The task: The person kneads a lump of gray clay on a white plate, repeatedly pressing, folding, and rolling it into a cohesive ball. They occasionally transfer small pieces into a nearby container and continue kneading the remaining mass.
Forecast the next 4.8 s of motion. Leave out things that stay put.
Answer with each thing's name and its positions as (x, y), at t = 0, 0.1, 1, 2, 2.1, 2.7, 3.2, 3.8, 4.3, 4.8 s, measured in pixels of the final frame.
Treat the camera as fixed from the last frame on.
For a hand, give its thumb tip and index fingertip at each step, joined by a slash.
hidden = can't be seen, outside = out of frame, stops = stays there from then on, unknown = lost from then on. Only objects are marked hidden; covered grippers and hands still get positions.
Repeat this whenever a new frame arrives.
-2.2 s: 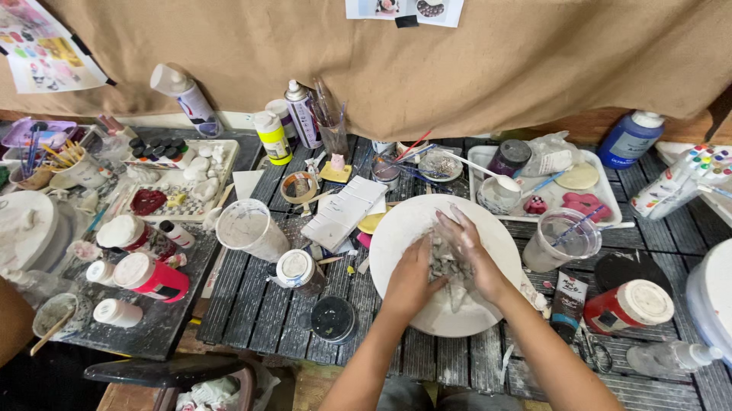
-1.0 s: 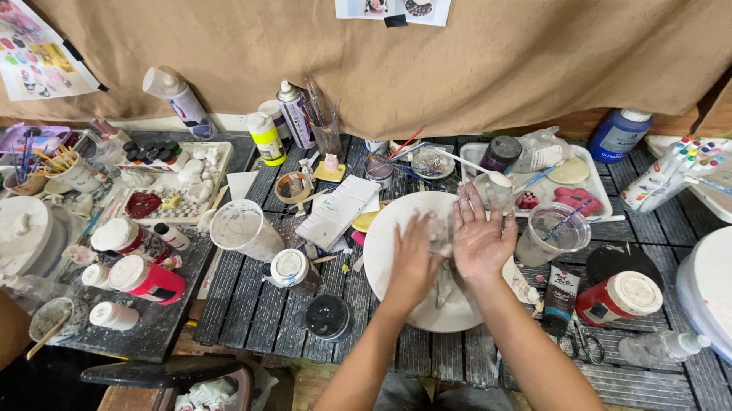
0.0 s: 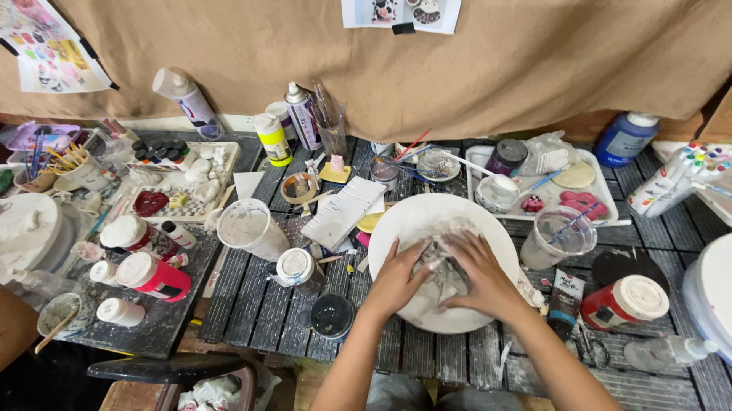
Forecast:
gray clay: (445, 269) (444, 272) (442, 255) (442, 247) (443, 247) (442, 254) (438, 254) (442, 254) (456, 246) (453, 248)
left hand: (429, 268)/(427, 242) (429, 267)/(427, 245) (428, 260)/(437, 244) (434, 242)/(435, 227) (437, 243)/(437, 230) (431, 235)/(431, 223) (420, 248)/(425, 233) (428, 243)/(425, 223) (451, 233)/(447, 235) (448, 232)/(454, 241)
right hand: (443, 310)/(442, 239) (438, 312)/(437, 241) (453, 269)/(450, 242) (445, 253)/(444, 249) (449, 253)/(447, 246) (457, 246)/(456, 235) (450, 256)/(447, 235) (457, 243)/(456, 232) (471, 240)/(466, 234) (464, 238)/(450, 241)

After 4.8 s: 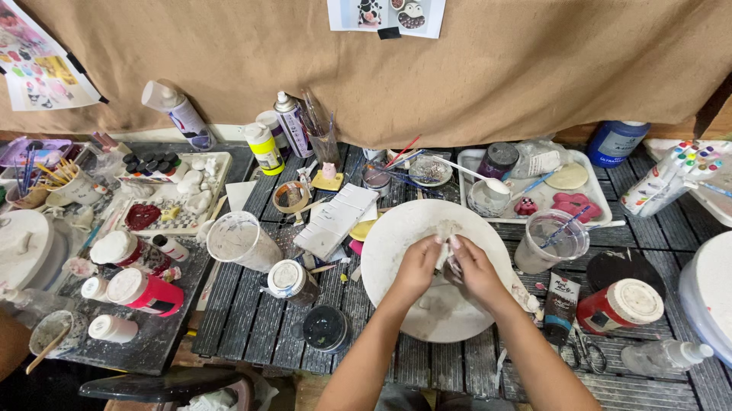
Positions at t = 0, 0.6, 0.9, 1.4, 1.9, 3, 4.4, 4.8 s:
gray clay: (446, 255) (437, 257) (435, 254) (439, 253) (439, 255) (437, 260) (431, 263) (437, 257)
left hand: (440, 239)/(447, 247) (424, 229)/(428, 236) (424, 231)/(434, 232) (434, 235)/(440, 247) (428, 234)/(432, 245) (427, 240)/(425, 239) (411, 266)/(409, 259) (428, 248)/(429, 242)
right hand: (457, 243)/(443, 247) (450, 250)/(447, 238) (447, 250)/(444, 241) (445, 253)/(438, 255) (453, 248)/(450, 240) (451, 248)/(451, 239) (447, 277)/(447, 258) (445, 262)/(448, 258)

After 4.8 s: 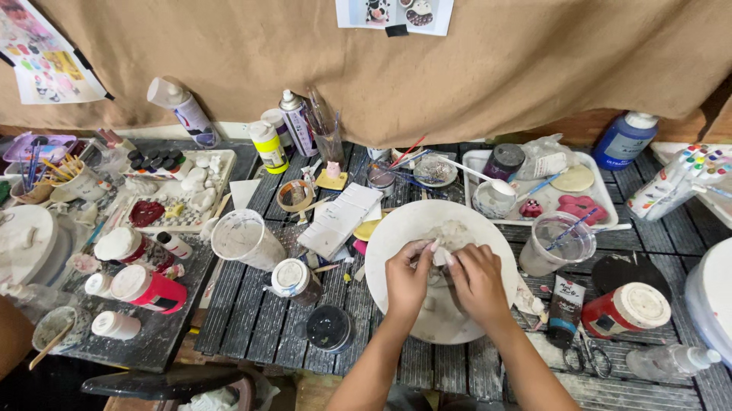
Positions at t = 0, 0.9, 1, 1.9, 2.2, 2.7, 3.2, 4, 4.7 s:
left hand: (432, 247)/(433, 241) (447, 247)/(447, 264) (446, 247)/(446, 266) (440, 249)/(443, 256) (421, 245)/(423, 253) (413, 249)/(412, 239) (415, 268)/(407, 241) (410, 259)/(408, 238) (431, 299)/(412, 247)
right hand: (449, 261)/(452, 257) (466, 256)/(456, 251) (467, 254)/(455, 252) (457, 254)/(454, 249) (460, 253)/(457, 248) (468, 266)/(466, 251) (456, 287)/(460, 252) (448, 288)/(442, 260) (454, 288)/(446, 257)

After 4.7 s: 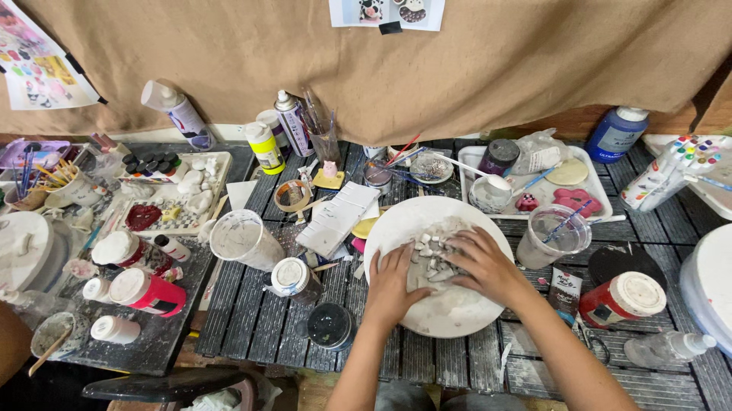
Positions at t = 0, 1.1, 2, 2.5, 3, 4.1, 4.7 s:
gray clay: (433, 257) (440, 258) (441, 251) (452, 253) (444, 253) (441, 255) (447, 252)
left hand: (429, 295)/(409, 244) (431, 283)/(428, 253) (428, 269)/(418, 249) (444, 247)/(442, 253) (431, 253)/(429, 239) (424, 268)/(424, 250) (449, 265)/(445, 270)
right hand: (452, 284)/(442, 253) (458, 287)/(454, 260) (455, 269)/(461, 256) (463, 248)/(452, 243) (460, 258)/(461, 244) (448, 280)/(457, 263) (465, 268)/(462, 273)

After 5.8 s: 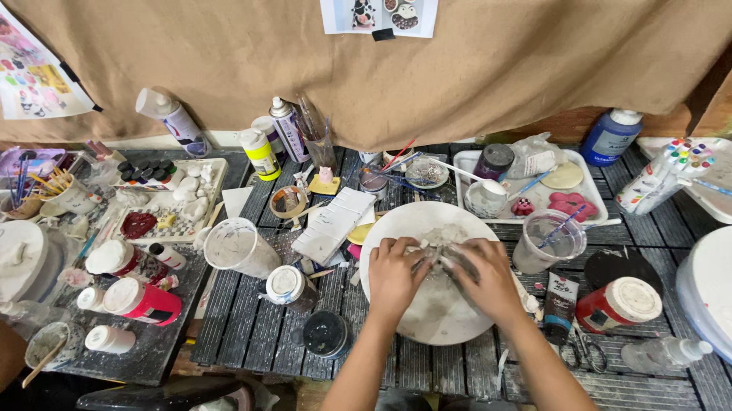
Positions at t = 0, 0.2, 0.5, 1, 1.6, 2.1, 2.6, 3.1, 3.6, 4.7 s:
gray clay: (439, 252) (444, 257) (447, 257) (432, 255) (432, 257) (425, 265) (417, 262) (435, 255) (442, 257) (436, 263)
left hand: (429, 264)/(425, 255) (428, 258)/(423, 255) (430, 266)/(424, 247) (421, 261)/(410, 237) (409, 286)/(407, 250) (402, 280)/(414, 249) (398, 272)/(395, 250) (433, 266)/(422, 239) (429, 269)/(420, 244) (402, 268)/(397, 248)
right hand: (454, 267)/(457, 248) (471, 270)/(472, 250) (474, 279)/(483, 251) (435, 275)/(443, 238) (458, 292)/(465, 254) (417, 289)/(427, 239) (424, 284)/(414, 271) (442, 269)/(440, 242) (491, 227)/(495, 208) (495, 219)/(469, 188)

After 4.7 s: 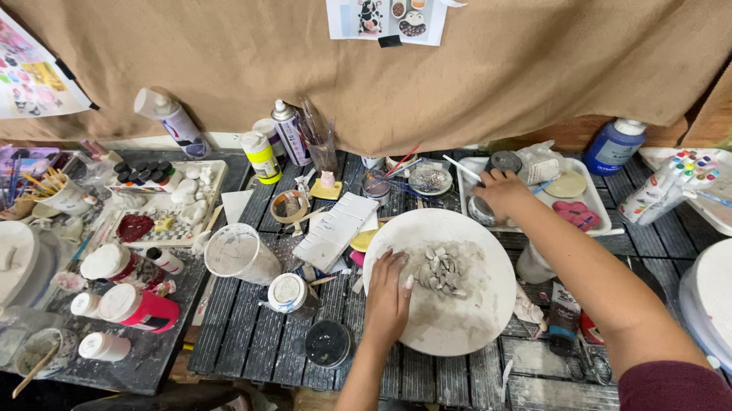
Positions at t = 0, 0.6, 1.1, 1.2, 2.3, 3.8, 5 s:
gray clay: (440, 271) (440, 271) (459, 277) (458, 277) (457, 281) (467, 280) (500, 284)
small clear jar with gray residue: (487, 207) (493, 203) (551, 351) (549, 360) (531, 358) (509, 292) (505, 288)
white plastic spoon: (468, 171) (476, 186) stops
left hand: (409, 278)/(403, 256) (423, 272)/(422, 244) (464, 263)/(466, 250) (465, 266)/(466, 251) (469, 297)/(469, 269) (472, 293)/(482, 268) (458, 267)/(464, 246)
right hand: (501, 226)/(475, 194) (499, 227)/(487, 176) (545, 381)/(562, 308) (536, 385)/(561, 317) (510, 379)/(551, 329) (493, 312)/(526, 266) (490, 311)/(521, 265)

